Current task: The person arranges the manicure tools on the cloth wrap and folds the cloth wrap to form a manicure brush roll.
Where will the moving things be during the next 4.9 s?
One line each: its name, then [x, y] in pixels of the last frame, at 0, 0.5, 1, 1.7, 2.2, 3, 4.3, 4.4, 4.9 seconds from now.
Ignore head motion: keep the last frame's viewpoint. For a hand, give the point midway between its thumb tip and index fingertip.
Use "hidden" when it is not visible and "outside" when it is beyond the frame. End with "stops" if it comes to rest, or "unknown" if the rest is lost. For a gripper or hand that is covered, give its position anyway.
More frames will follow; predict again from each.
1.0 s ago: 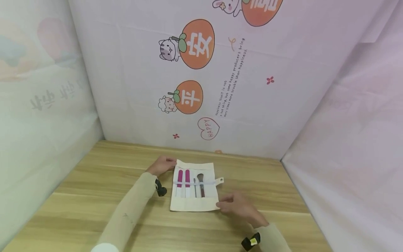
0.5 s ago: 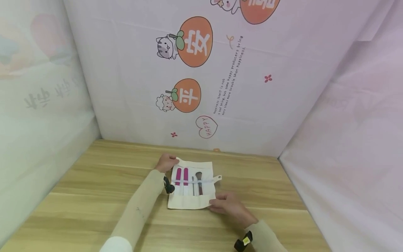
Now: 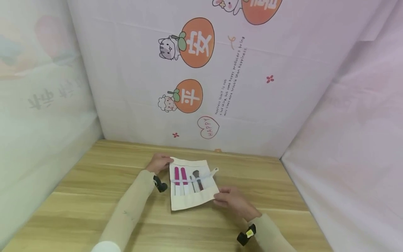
cream cloth tool wrap: [191, 184] [190, 182] [190, 189] [193, 193] [192, 194] [192, 193] [192, 188] stops
left hand: [177, 161] [167, 164] [163, 185] [170, 209] [164, 207] [168, 211] [169, 193] stops
right hand: [218, 195] [222, 189] [224, 180] [221, 172] [224, 177] [222, 209] [222, 194] stops

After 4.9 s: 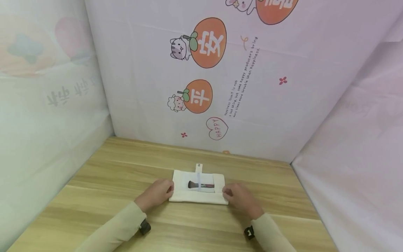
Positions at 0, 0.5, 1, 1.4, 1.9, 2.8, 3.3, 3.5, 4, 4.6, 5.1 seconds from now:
left hand: [175, 192] [179, 196] [179, 195] [179, 188] [179, 179] [183, 178] [184, 182] stops
right hand: [227, 196] [227, 198] [226, 199] [226, 191] [226, 185] [227, 184] [221, 172] [213, 166] [203, 167] [204, 170] [204, 178]

